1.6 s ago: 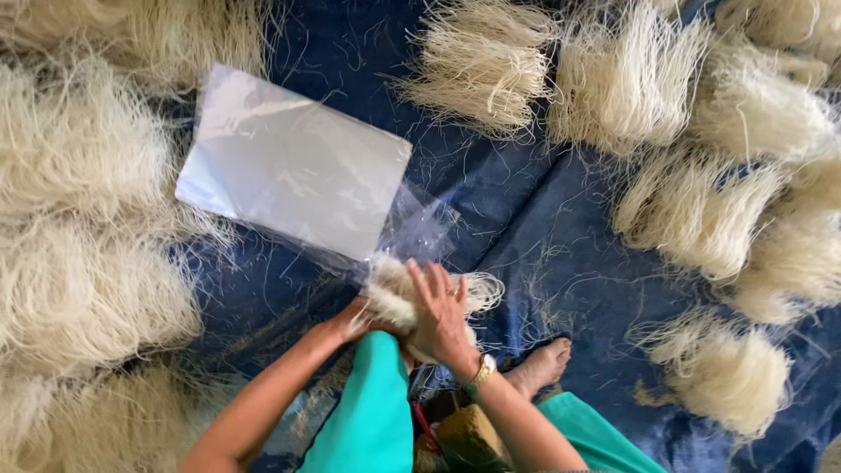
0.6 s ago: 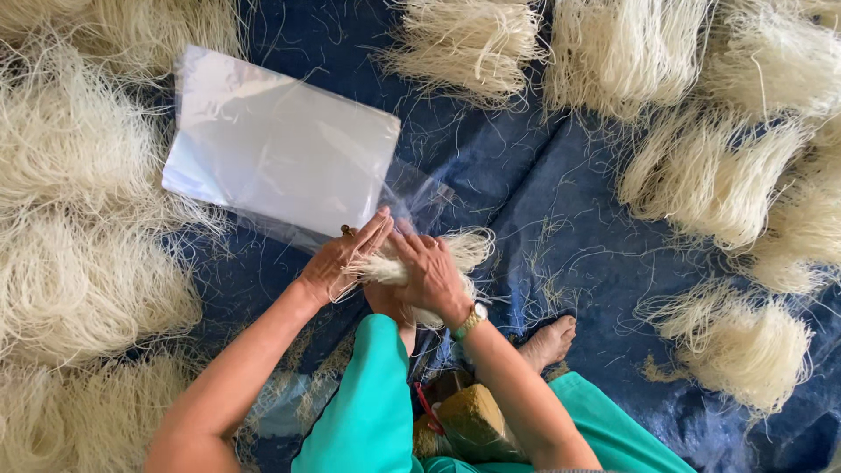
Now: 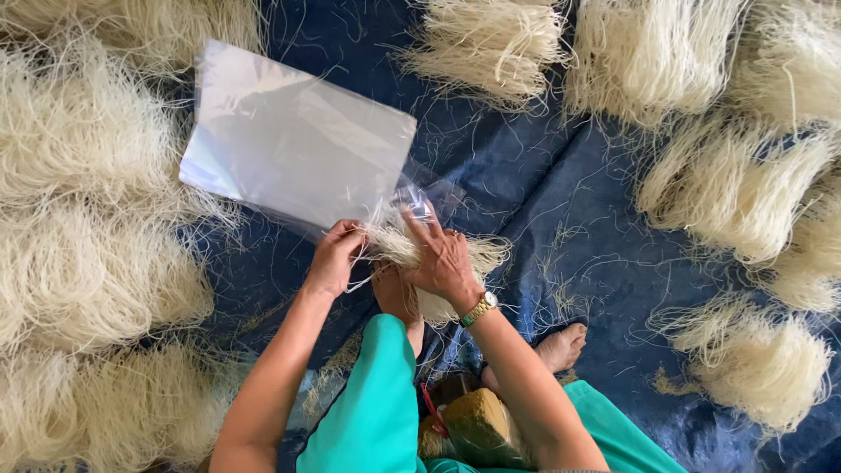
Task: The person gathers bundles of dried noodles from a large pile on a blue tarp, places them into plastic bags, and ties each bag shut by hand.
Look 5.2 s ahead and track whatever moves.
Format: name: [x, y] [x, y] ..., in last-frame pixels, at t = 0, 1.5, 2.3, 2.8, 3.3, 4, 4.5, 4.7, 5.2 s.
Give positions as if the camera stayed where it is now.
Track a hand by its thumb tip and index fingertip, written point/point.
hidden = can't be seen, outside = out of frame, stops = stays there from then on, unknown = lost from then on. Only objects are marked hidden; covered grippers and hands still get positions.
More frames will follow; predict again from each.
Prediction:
bundle of dried noodles: [427, 263] [428, 249] [393, 219] [389, 218] [381, 216] [421, 223] [358, 223] [352, 229] [331, 206]
clear plastic bag: [322, 171] [346, 183] [340, 176] [350, 175] [352, 179] [400, 205] [335, 214] [327, 219] [320, 200]
left hand: [364, 234]/[362, 231] [408, 282]/[395, 278] [388, 270]/[387, 268] [421, 224]/[408, 218] [428, 239]/[426, 238] [418, 284]/[421, 284] [386, 253]/[370, 234] [366, 255]/[362, 254] [377, 268]/[369, 260]
right hand: [413, 282]/[402, 214] [416, 264]/[428, 238] [393, 276]/[439, 205] [393, 281]/[426, 219] [399, 253]/[410, 231] [434, 292]/[470, 250] [376, 300]/[394, 234] [369, 301]/[397, 239] [383, 290]/[390, 231]

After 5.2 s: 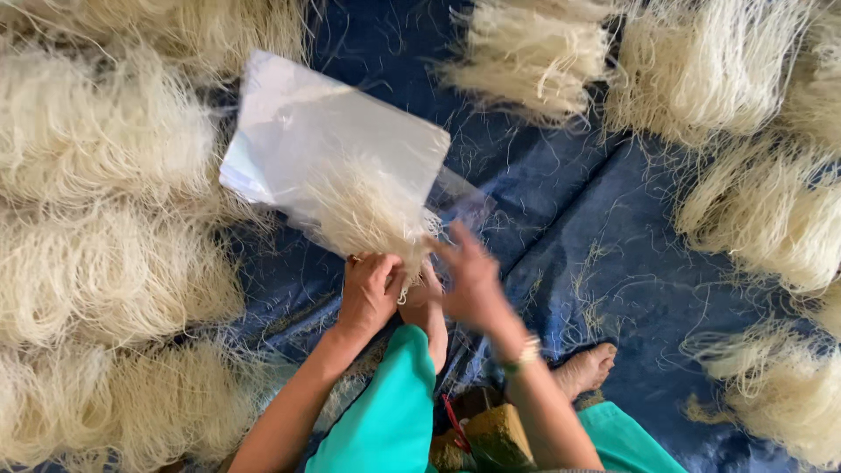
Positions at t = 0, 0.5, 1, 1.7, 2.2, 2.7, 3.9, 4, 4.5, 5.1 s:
bundle of dried noodles: [368, 217] [395, 237] [439, 335] [529, 372] [595, 401] [578, 322] [566, 447] [537, 393] [526, 387] [508, 312]
clear plastic bag: [357, 210] [399, 226] [440, 328] [530, 371] [599, 396] [578, 322] [573, 441] [537, 391] [528, 378] [513, 312]
left hand: [409, 279]/[402, 272] [355, 244]/[359, 246] [396, 311]/[390, 304] [506, 354]/[472, 332] [487, 353]/[513, 339] [482, 279]/[482, 287] [535, 380]/[531, 379] [494, 313]/[495, 316] [560, 379]/[562, 378] [610, 347]/[630, 330]
right hand: [415, 302]/[425, 244] [428, 250]/[414, 251] [505, 332]/[497, 318] [590, 359]/[585, 368] [701, 437]/[715, 419] [668, 350]/[681, 327] outside/[723, 452] [614, 422]/[633, 373] [541, 378]/[527, 354] [560, 350]/[589, 328]

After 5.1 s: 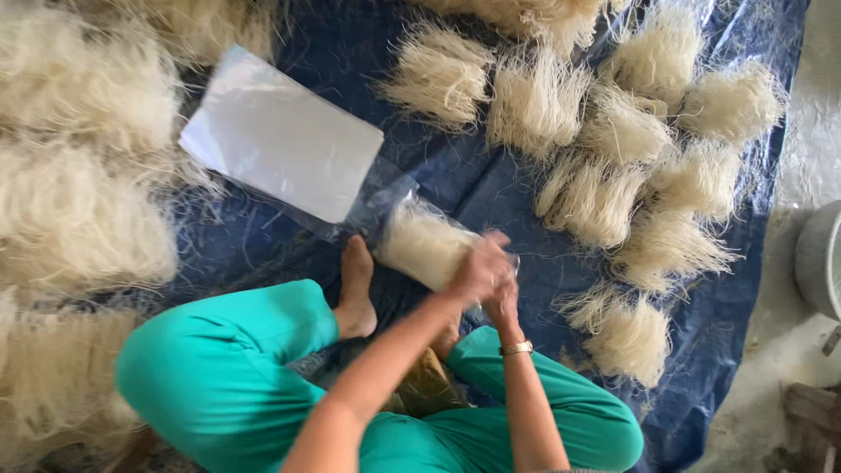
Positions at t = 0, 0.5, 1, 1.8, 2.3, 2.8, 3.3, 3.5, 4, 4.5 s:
bundle of dried noodles: [427, 247] [442, 244] [441, 233] [441, 234] [442, 230] [443, 242] [425, 250] [422, 246] [416, 234] [419, 211]
clear plastic bag: [431, 247] [446, 245] [447, 236] [446, 235] [446, 231] [450, 245] [429, 256] [425, 251] [421, 241] [423, 215]
left hand: [495, 251]/[507, 244] [430, 259]/[398, 228] [436, 237]/[392, 211] [438, 241]/[403, 194] [436, 223]/[410, 192] [412, 219]/[405, 212] [459, 335]/[454, 288] [440, 321]/[437, 293] [433, 285]/[435, 284] [454, 292]/[428, 272]
right hand: [465, 281]/[484, 262] [440, 286]/[450, 278] [441, 285]/[449, 248] [447, 264]/[466, 225] [457, 237]/[466, 216] [451, 287]/[455, 255] [442, 332]/[432, 308] [460, 320]/[440, 301] [432, 279]/[430, 276] [422, 275]/[419, 253]

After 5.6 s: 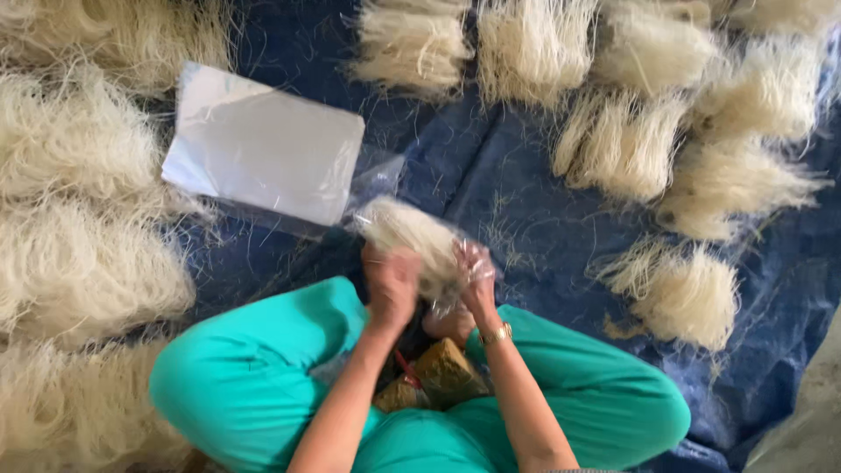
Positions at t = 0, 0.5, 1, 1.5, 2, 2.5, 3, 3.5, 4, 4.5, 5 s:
bundle of dried noodles: [413, 242] [398, 228] [413, 244] [414, 239] [411, 229] [424, 225] [431, 223] [406, 237] [394, 238] [397, 246] [428, 262]
clear plastic bag: [422, 247] [406, 233] [420, 248] [420, 244] [416, 233] [426, 229] [432, 225] [418, 240] [416, 239] [418, 247] [444, 265]
left hand: [417, 257]/[411, 256] [408, 262]/[399, 256] [405, 264]/[406, 265] [410, 268]/[400, 253] [417, 269]/[404, 236] [438, 285]/[428, 264] [420, 247]/[423, 189] [465, 295]/[422, 269] [455, 289]/[458, 286] [438, 285]/[438, 292] [420, 284]/[409, 283]
right hand: [454, 257]/[454, 247] [431, 260]/[419, 232] [438, 299]/[429, 250] [435, 273]/[439, 241] [437, 250]/[449, 250] [455, 234]/[461, 239] [468, 253]/[476, 233] [441, 258]/[454, 230] [428, 255]/[452, 232] [447, 268]/[442, 236] [480, 249]/[488, 248]

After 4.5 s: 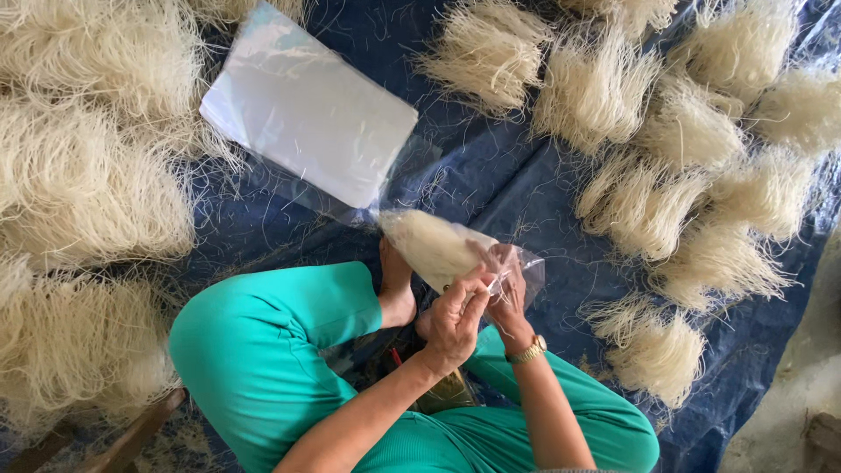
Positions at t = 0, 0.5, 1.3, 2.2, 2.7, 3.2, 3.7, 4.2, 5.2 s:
bundle of dried noodles: [439, 250] [450, 271] [458, 264] [473, 289] [462, 270] [508, 267] [481, 261] [471, 271] [449, 244]
clear plastic bag: [460, 256] [465, 278] [468, 271] [471, 288] [463, 271] [515, 263] [484, 261] [473, 270] [449, 244]
left hand: [489, 299]/[486, 305] [442, 291]/[426, 287] [457, 296]/[435, 276] [486, 266]/[490, 258] [444, 228]/[443, 230] [495, 223]/[493, 222] [470, 203]/[465, 206] [470, 241]/[475, 242] [432, 247]/[430, 245]
right hand: [471, 282]/[475, 250] [502, 270]/[508, 271] [476, 298]/[479, 268] [504, 334]/[526, 327] [492, 302]/[495, 318] [556, 302]/[557, 318] [524, 307]/[528, 325] [435, 250]/[440, 243] [450, 292]/[432, 283]

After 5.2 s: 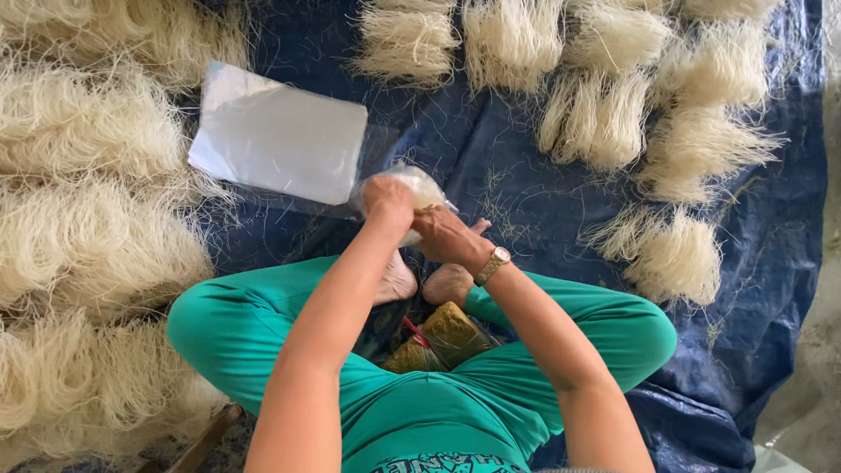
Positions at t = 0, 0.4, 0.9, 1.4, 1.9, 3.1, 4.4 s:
clear plastic bag: [413, 200] [410, 200] [424, 195] [428, 192] [423, 196] [424, 199] [408, 196]
left hand: [399, 207]/[399, 208] [388, 211]/[383, 205] [404, 202]/[404, 207] [439, 186]/[442, 188] [433, 186]/[436, 183] [394, 214]/[391, 232] [376, 213]/[375, 193]
right hand: [425, 241]/[407, 238] [421, 242]/[395, 245] [425, 234]/[413, 242] [452, 239]/[435, 231] [440, 245]/[434, 244] [407, 256]/[398, 230] [451, 202]/[457, 180]

